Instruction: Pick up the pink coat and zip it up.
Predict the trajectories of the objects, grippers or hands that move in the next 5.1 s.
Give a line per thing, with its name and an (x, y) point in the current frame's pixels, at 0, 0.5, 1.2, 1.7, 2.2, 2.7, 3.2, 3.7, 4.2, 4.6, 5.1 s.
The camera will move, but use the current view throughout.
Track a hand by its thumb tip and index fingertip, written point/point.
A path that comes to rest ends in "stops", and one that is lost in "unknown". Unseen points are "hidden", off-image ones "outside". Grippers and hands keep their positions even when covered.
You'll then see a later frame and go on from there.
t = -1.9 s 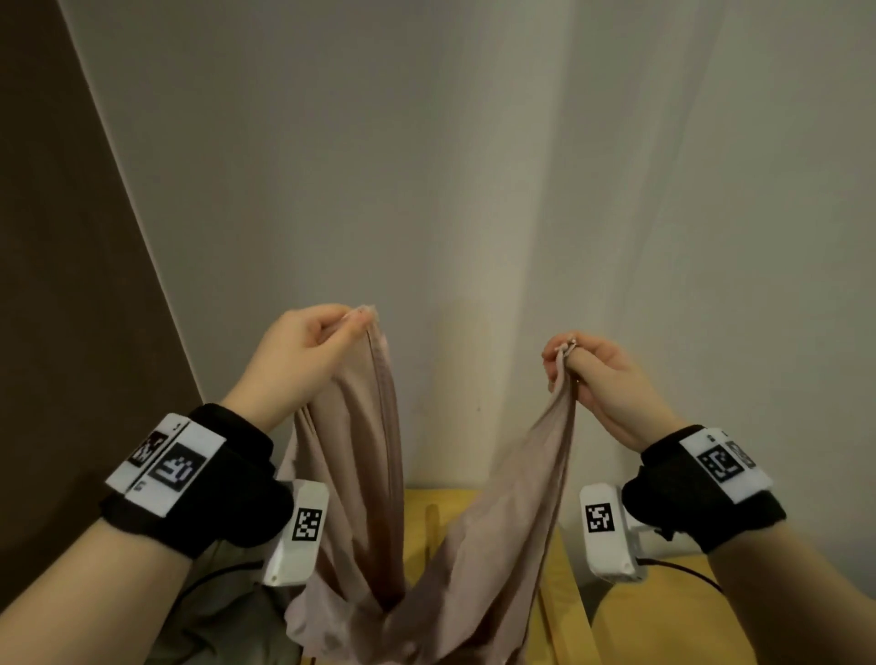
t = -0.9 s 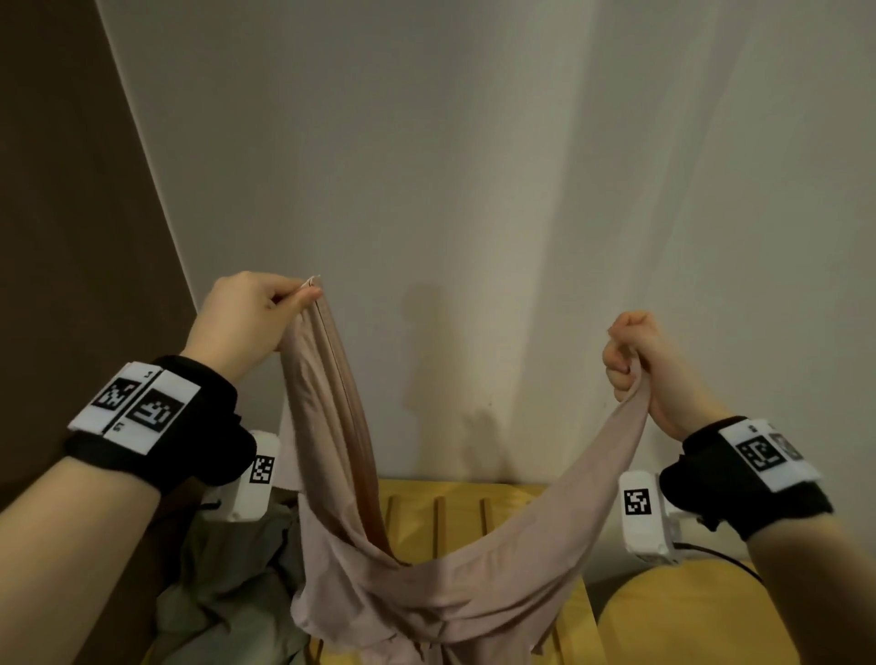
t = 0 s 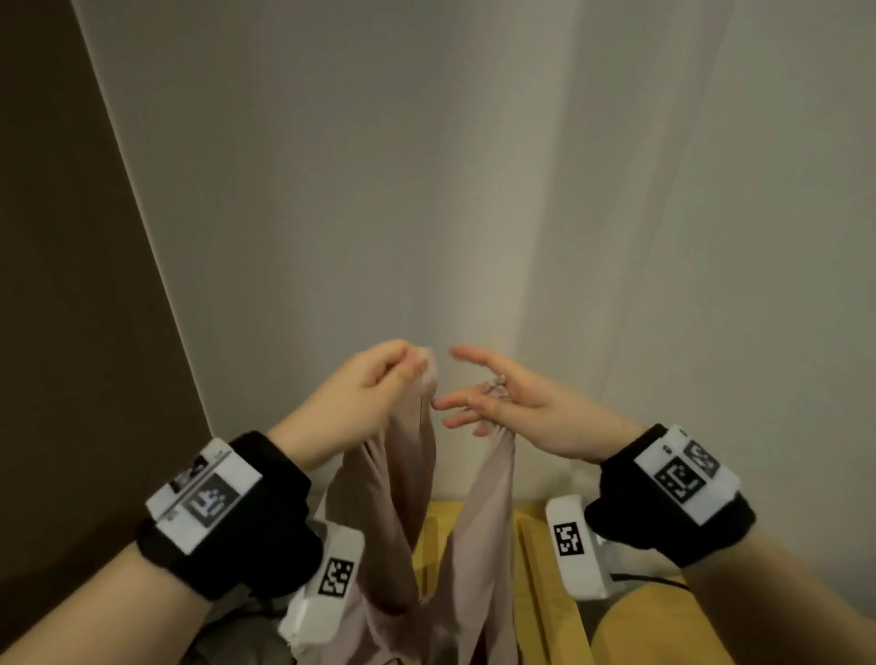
pink zip-up coat: (452, 596) (469, 567) (476, 564) (476, 567) (476, 567) (472, 558) (469, 552) (469, 552) (469, 548) (475, 546) (467, 560)
left hand: (420, 357)/(417, 388) (482, 410)/(477, 408) (454, 379)/(436, 379) (457, 382)/(446, 395) (462, 372)/(454, 385) (508, 394)/(499, 393) (486, 399)/(481, 390) (482, 394)/(463, 408) (485, 390)/(469, 410) (491, 383)/(486, 409) (455, 446)/(446, 471)
right hand: (465, 395)/(448, 342) (459, 418)/(440, 331) (482, 374)/(466, 384) (474, 380)/(463, 390) (469, 396)/(459, 406) (499, 394)/(477, 389) (494, 390)/(474, 383) (490, 387)/(497, 364) (496, 374)/(517, 363) (496, 381)/(496, 407) (539, 362)/(537, 387)

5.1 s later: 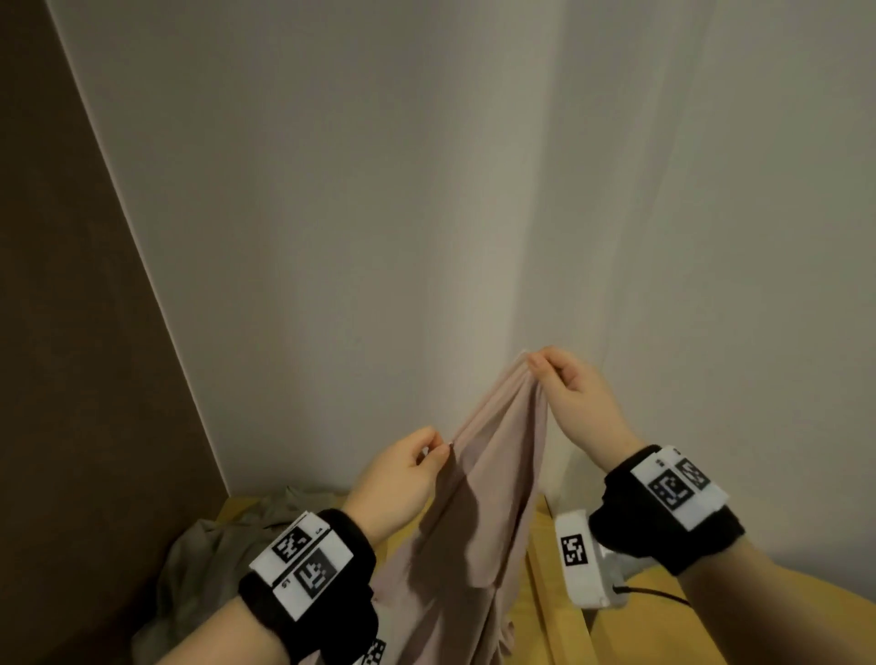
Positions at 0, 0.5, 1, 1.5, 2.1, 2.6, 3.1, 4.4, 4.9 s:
pink zip-up coat: (463, 555) (432, 547) (441, 545) (454, 533) (435, 540) (425, 557) (440, 525) (410, 533) (440, 526)
left hand: (449, 443)/(440, 468) (454, 398)/(448, 409) (414, 390)/(401, 413) (398, 379)/(389, 400) (413, 386)/(405, 402) (401, 402)/(393, 412) (352, 364)/(350, 376) (378, 361)/(375, 371) (432, 467)/(431, 475)
right hand: (531, 356)/(529, 381) (482, 425)/(479, 411) (481, 415)/(475, 421) (542, 397)/(537, 404) (524, 426)/(513, 415) (431, 447)/(428, 461) (535, 442)/(528, 444) (438, 444)/(449, 464) (475, 378)/(478, 403)

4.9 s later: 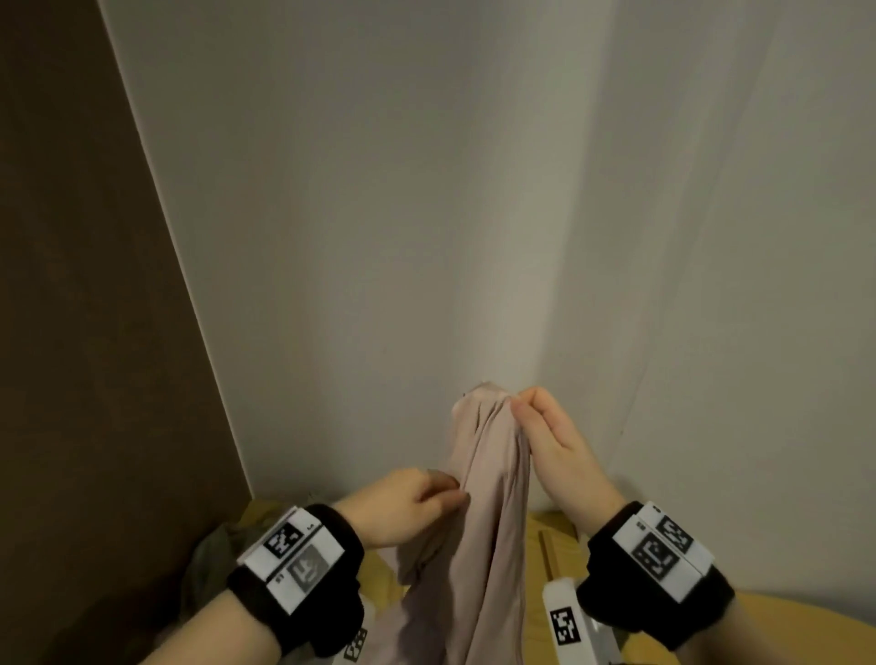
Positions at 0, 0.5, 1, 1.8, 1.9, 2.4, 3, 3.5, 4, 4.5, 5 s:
pink zip-up coat: (472, 555) (462, 541) (436, 532) (431, 535) (430, 535) (437, 529) (464, 572) (460, 576) (459, 569) (452, 601) (444, 593)
left hand: (463, 490)/(461, 497) (423, 436)/(445, 432) (455, 375)/(480, 381) (351, 400)/(350, 415) (345, 400)/(343, 412) (332, 381)/(343, 395) (388, 509)/(368, 471) (388, 485)/(362, 494) (373, 436)/(379, 426) (384, 445)/(393, 447) (382, 484)/(396, 450)
right hand: (513, 400)/(516, 427) (495, 447)/(519, 463) (465, 517)/(460, 469) (531, 411)/(517, 427) (528, 410)/(540, 436) (542, 450)/(555, 436) (591, 387)/(613, 421) (579, 470)/(585, 480) (580, 443)/(586, 458) (563, 535)/(542, 539) (512, 499)/(542, 507)

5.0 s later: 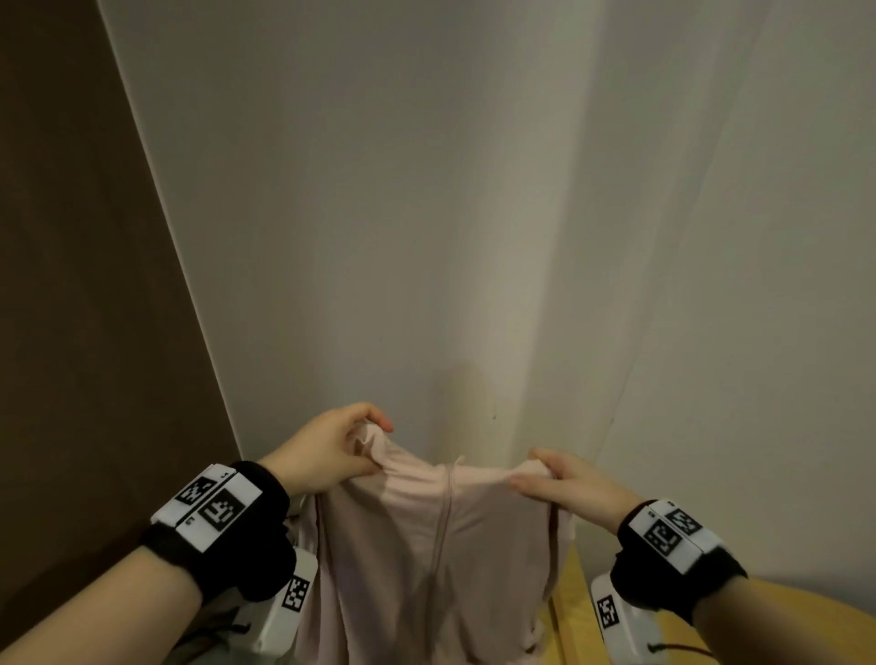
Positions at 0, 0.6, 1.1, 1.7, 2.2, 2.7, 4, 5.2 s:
pink zip-up coat: (435, 569) (441, 543) (453, 528) (454, 571) (428, 593) outside (420, 652) (424, 649)
left hand: (376, 466)/(390, 432) (362, 430)/(332, 452) (391, 376)/(392, 386) (391, 482)/(414, 463) (393, 507)/(416, 468) (415, 618)/(442, 582) (353, 545)/(336, 544) (319, 521)/(319, 530)
right hand: (503, 480)/(532, 487) (513, 452)/(522, 461) (532, 396)/(518, 414) (527, 453)/(517, 496) (515, 477)/(498, 510) (549, 554)/(525, 556) (502, 531)/(509, 543) (524, 537)/(534, 523)

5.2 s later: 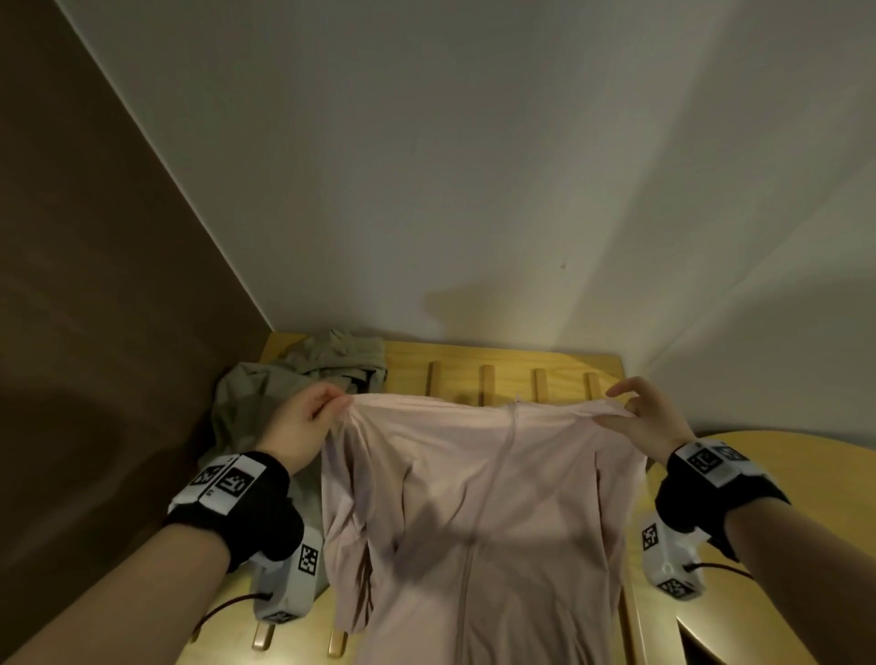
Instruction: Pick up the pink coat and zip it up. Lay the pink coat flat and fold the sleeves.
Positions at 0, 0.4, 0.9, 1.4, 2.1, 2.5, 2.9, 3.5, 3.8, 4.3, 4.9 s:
pink zip-up coat: (476, 528) (487, 528) (479, 529) (484, 539) (477, 552) (480, 520) (474, 535) (469, 551) stops
left hand: (347, 396)/(348, 406) (379, 407)/(358, 395) (345, 378)/(348, 385) (374, 409)/(350, 397) (377, 435)/(363, 445) (363, 398)/(358, 372) (381, 531)/(376, 531) (383, 629)/(362, 601) (383, 633)/(366, 616) (389, 639)/(365, 626) (387, 637)/(365, 616)
right hand: (595, 416)/(610, 401) (627, 410)/(622, 409) (623, 410)/(623, 417) (624, 405)/(627, 409) (628, 467)/(628, 471) (609, 418)/(613, 387) (591, 552)/(586, 547) (575, 629)/(585, 620) (591, 638)/(594, 612) (607, 636)/(619, 633) (604, 639)/(598, 630)

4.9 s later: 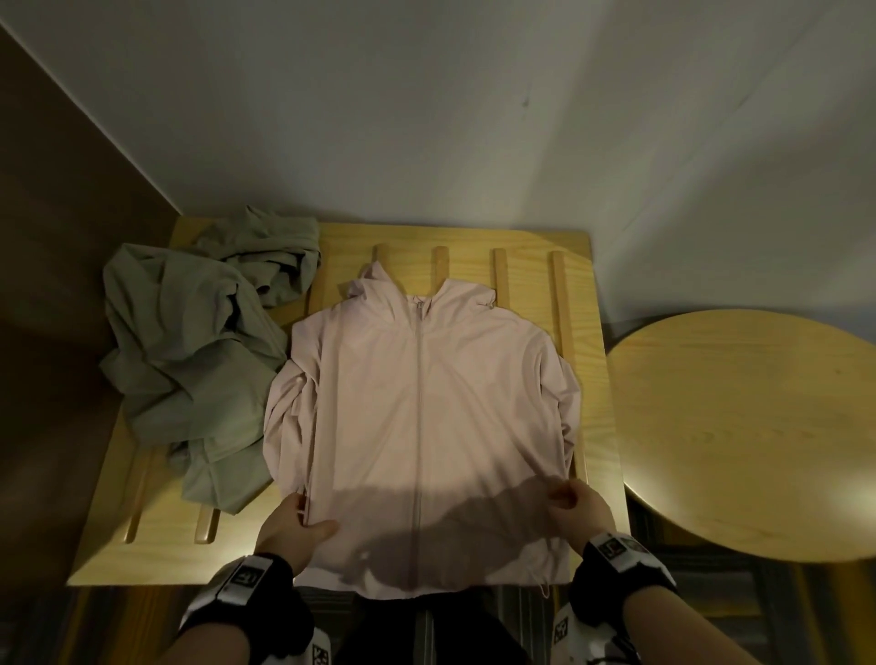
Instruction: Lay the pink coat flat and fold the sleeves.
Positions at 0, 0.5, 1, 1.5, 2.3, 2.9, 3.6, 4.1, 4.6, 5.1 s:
pink zip-up coat: (424, 439) (430, 443) (434, 445) (430, 445) (426, 438) (430, 436) (434, 437) (435, 441) (446, 442) (447, 441)
left hand: (335, 521)/(314, 503) (329, 513)/(312, 516) (308, 498)/(311, 514) (288, 508)/(275, 519) (412, 484)/(437, 438) (428, 476)/(437, 443) (458, 467)/(470, 431) (452, 484)/(462, 443) (464, 481)/(469, 434) (456, 471)/(450, 427)
right hand: (552, 504)/(547, 497) (586, 506)/(574, 502) (575, 506)/(568, 495) (570, 511)/(562, 501) (570, 439)/(570, 425) (612, 419)/(611, 424) (647, 408)/(650, 420) (630, 411)/(631, 449) (668, 425)/(703, 446) (664, 428)/(710, 445)

